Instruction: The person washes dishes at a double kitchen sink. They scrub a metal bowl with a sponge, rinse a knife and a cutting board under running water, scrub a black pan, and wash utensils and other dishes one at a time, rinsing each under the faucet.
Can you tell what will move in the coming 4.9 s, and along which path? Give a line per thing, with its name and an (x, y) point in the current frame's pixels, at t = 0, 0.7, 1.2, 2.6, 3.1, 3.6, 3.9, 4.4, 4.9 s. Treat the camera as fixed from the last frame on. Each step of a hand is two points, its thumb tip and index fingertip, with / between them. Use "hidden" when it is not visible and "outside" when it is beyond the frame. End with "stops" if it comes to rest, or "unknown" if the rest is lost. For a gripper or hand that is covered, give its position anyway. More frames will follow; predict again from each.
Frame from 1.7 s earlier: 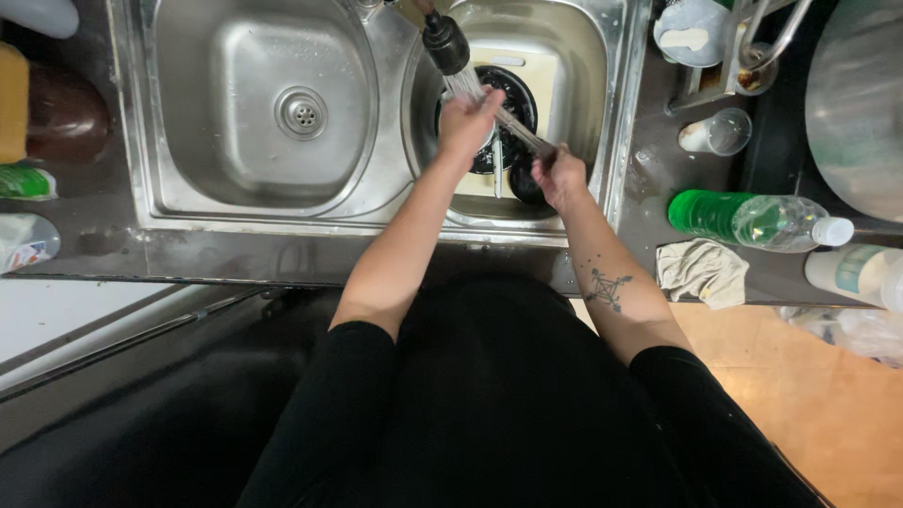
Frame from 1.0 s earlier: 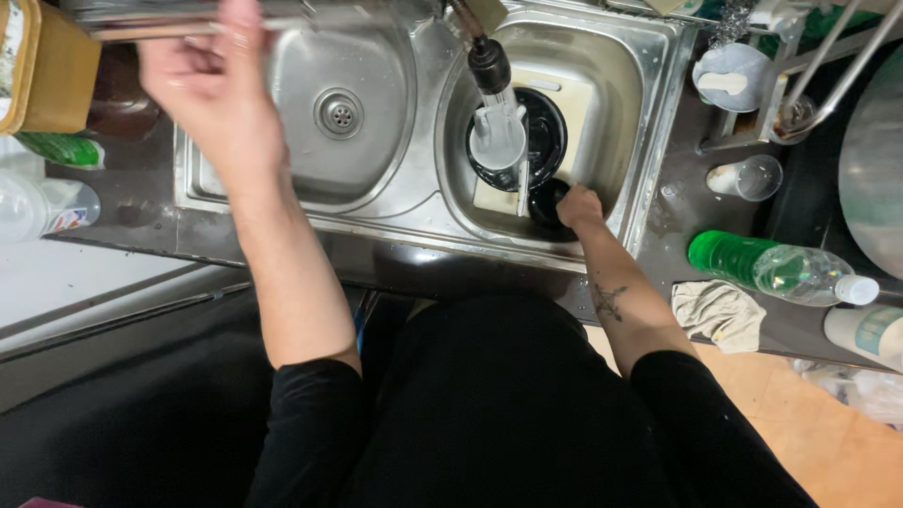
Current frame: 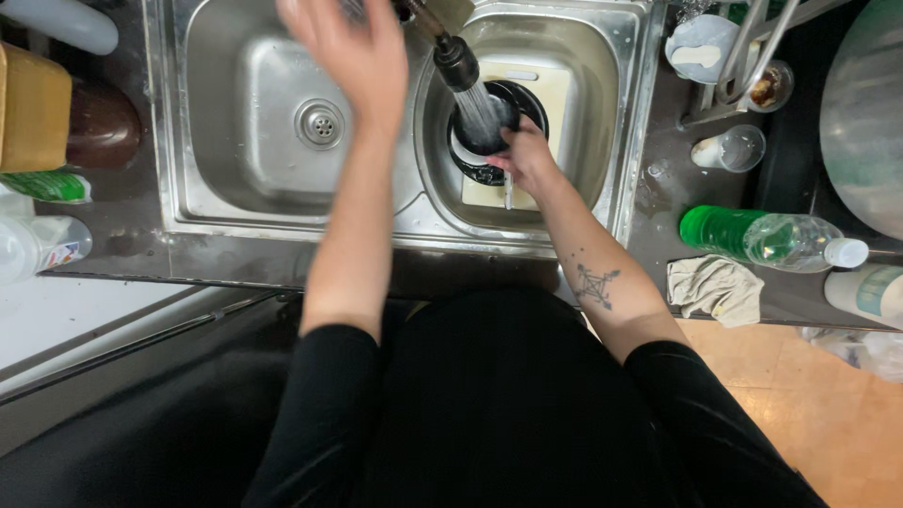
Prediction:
small black dish: (487, 121) (498, 77) (475, 100) (648, 180) hidden hidden hidden hidden hidden
white mug: (467, 150) (467, 150) (467, 150) (467, 150) (467, 150) (467, 150) (493, 139) (478, 131) (462, 157)
right hand: (501, 126)/(496, 112) (494, 77)/(511, 48) (468, 94)/(468, 67) (518, 186)/(525, 158) (535, 192)/(539, 168) (526, 178)/(528, 161) (491, 167)/(491, 149) (472, 180)/(474, 162) (469, 135)/(481, 151)

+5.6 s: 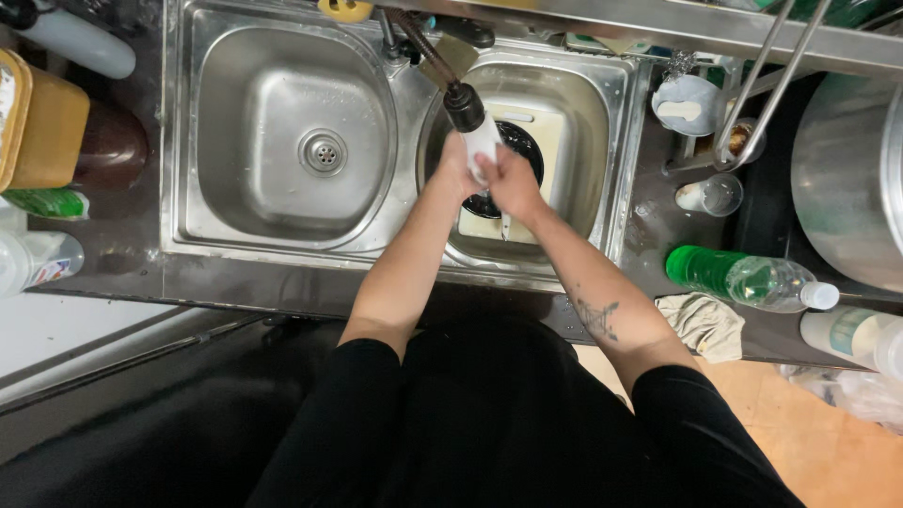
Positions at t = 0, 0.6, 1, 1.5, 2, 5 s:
white mug: (483, 147) (472, 162) (474, 168) (454, 172) (454, 209) hidden
left hand: (474, 118)/(495, 126) (469, 125)/(493, 124) (461, 128)/(456, 151) (490, 163)/(480, 138) (471, 138)/(474, 128) unknown
right hand: (479, 154)/(478, 153) (498, 115)/(487, 137) (513, 125)/(468, 145) (488, 128)/(474, 113) (499, 124)/(489, 127) unknown

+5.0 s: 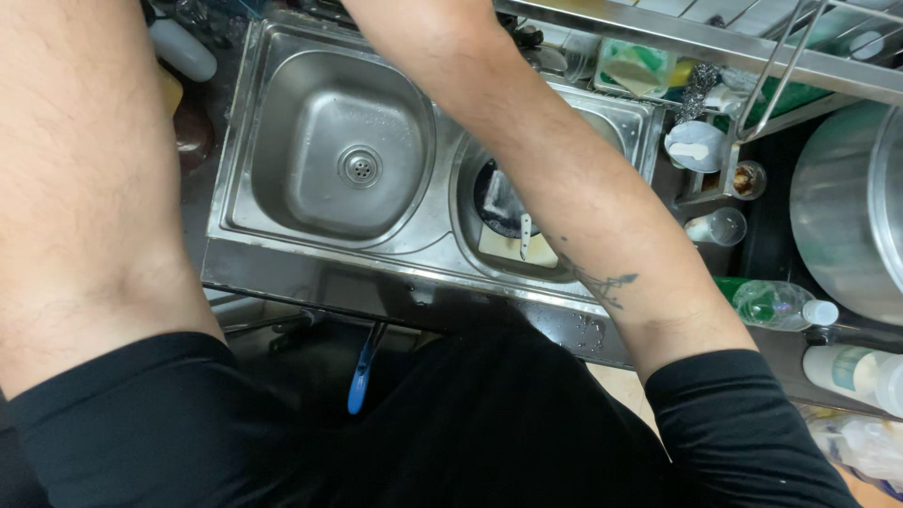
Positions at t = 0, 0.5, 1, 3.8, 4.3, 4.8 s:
metal knife: (525, 234) (525, 234) (525, 234) (525, 234) (530, 226) (519, 186)

